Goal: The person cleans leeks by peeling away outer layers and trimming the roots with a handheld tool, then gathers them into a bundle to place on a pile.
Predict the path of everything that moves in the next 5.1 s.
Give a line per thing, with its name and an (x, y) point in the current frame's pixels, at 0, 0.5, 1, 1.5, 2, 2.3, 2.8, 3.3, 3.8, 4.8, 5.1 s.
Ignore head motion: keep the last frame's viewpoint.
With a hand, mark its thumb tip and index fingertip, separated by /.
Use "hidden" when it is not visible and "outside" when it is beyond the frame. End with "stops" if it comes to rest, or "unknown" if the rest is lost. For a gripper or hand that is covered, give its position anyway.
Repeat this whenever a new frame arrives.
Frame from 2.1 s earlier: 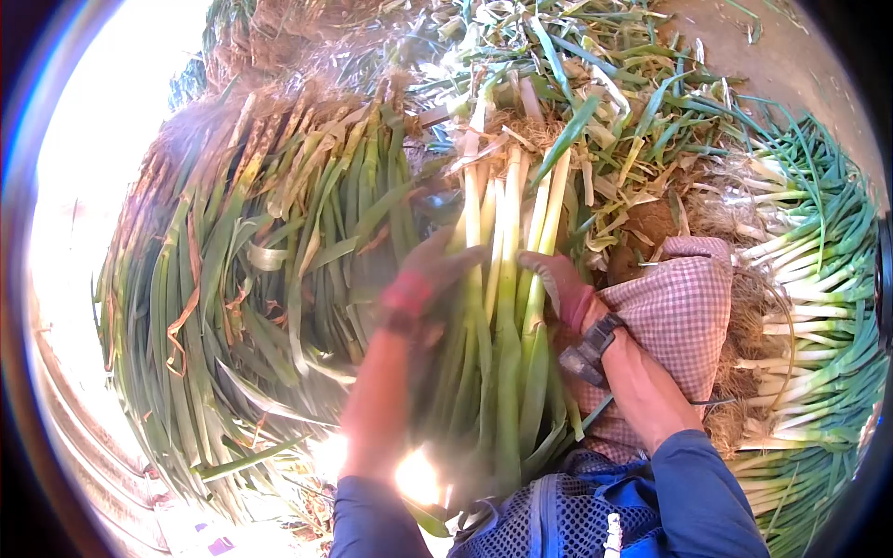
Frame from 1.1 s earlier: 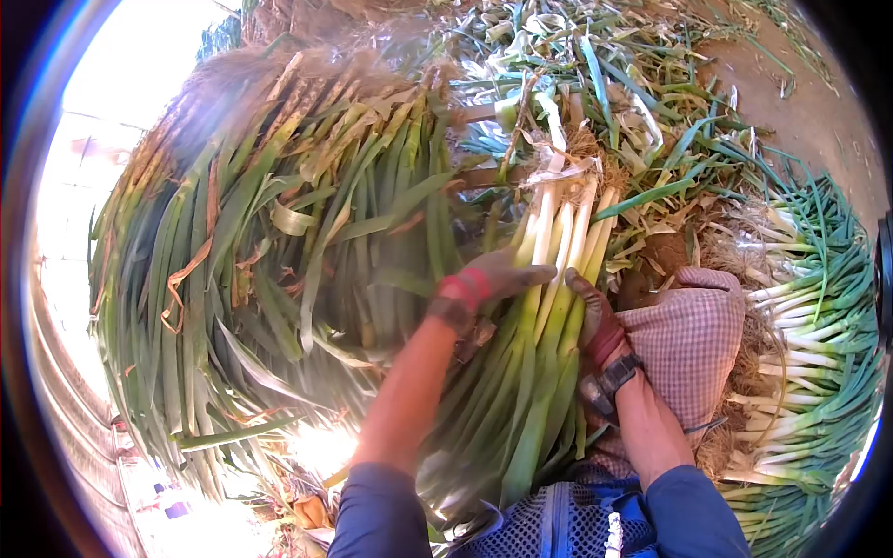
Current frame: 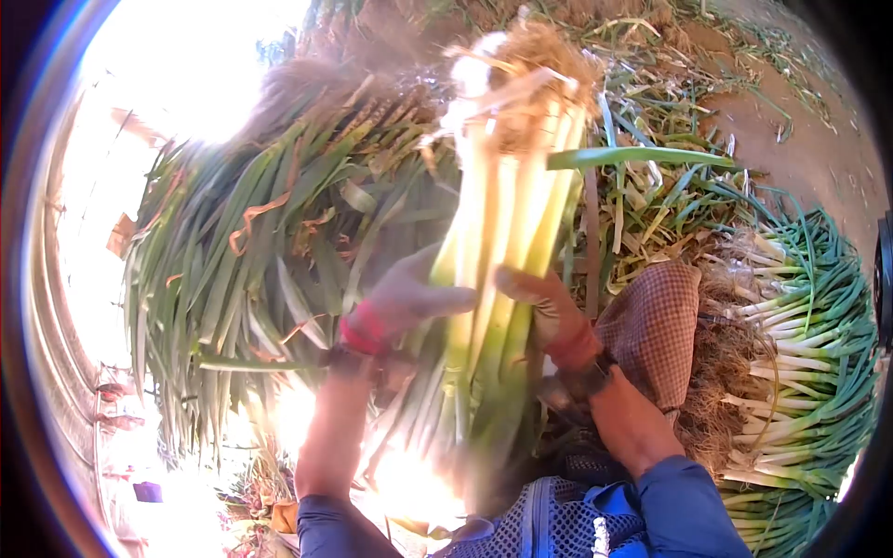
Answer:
bunch of leeks: (495, 258) (361, 327) (434, 348) (439, 340) (474, 319) (458, 334) (437, 347) (451, 344) (450, 337) (450, 354) (456, 366)
long yellow-tipped leek leaf: hidden hidden hidden hidden hidden hidden hidden (400, 331) (395, 334) (392, 340) (383, 353)
left hand: (476, 293)/(474, 246) (360, 383)/(356, 306) (443, 398)/(411, 354) (454, 392)/(418, 332) (475, 385)/(420, 316) (466, 397)/(415, 339) (448, 391)/(404, 346) (459, 393)/(402, 334) (460, 390)/(405, 332) (476, 381)/(419, 339) (486, 369)/(430, 343)
right hand: (504, 270)/(485, 259) (368, 337)/(342, 300) (442, 369)/(425, 330) (510, 249)/(483, 227) (544, 133)/(530, 123) (616, 60)/(606, 64) (573, 196)/(572, 185) (469, 242)/(458, 227) (481, 287)/(477, 240) (569, 130)/(571, 120) (467, 307)/(448, 300)

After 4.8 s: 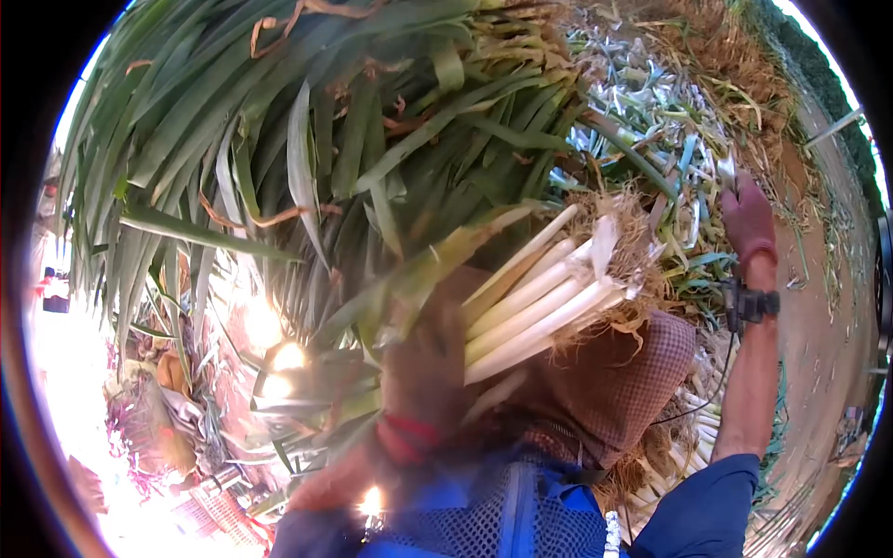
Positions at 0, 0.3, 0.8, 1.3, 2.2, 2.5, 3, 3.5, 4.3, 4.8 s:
bunch of leeks: (481, 332) (486, 353) (478, 351) (460, 365) (467, 384) (458, 392) (460, 383) (461, 385) (461, 388) (440, 391)
long yellow-tipped leek leaf: (412, 276) (393, 290) (395, 296) (367, 289) (370, 290) (375, 288) (370, 286) (404, 271) (561, 171) hidden
left hand: (492, 374)/(454, 297) (517, 372)/(467, 311) (500, 367)/(468, 312) (468, 366)/(466, 326) (477, 390)/(479, 352) (482, 402)/(483, 361) (472, 391)/(471, 353) (473, 390)/(471, 355) (470, 392)/(468, 358) (451, 402)/(434, 354)
right hand: (714, 184)/(717, 176) (535, 293)/(513, 269) (761, 129)/(769, 112) (509, 207)/(510, 202) (495, 244)/(481, 221) (436, 342)/(415, 332) (736, 89)/(739, 78) (521, 199)/(518, 196) (643, 165)/(654, 161) (487, 401)/(453, 325)

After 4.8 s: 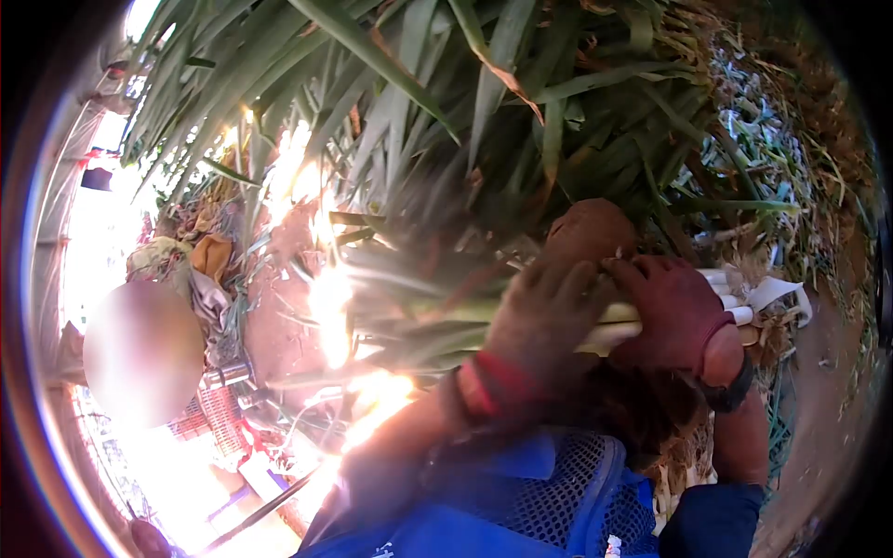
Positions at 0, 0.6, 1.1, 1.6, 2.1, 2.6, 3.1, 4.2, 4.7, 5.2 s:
bunch of leeks: (586, 321) (554, 318) (552, 314) (638, 302) (638, 272) (635, 274) (622, 276) (597, 237) (609, 237) (599, 249)
narrow green leek leaf: hidden hidden hidden hidden hidden hidden hidden (737, 287) (850, 326) hidden
left hand: (592, 336)/(603, 277) (339, 265)/(350, 255) (351, 253)/(341, 219) (612, 347)/(621, 255) (615, 316)/(613, 219) (614, 315)/(609, 225) (611, 310)/(606, 218) (585, 279)/(566, 218) (598, 299)/(577, 222) (588, 316)/(574, 213)
right hand: (624, 344)/(618, 257) (622, 342)/(620, 258) (622, 341)/(619, 256) (631, 334)/(645, 291) (673, 351)/(683, 333) (839, 291)/(837, 292) (638, 358)/(640, 351) (757, 277)/(753, 274) (757, 248)/(789, 209) (858, 253)/(857, 256)

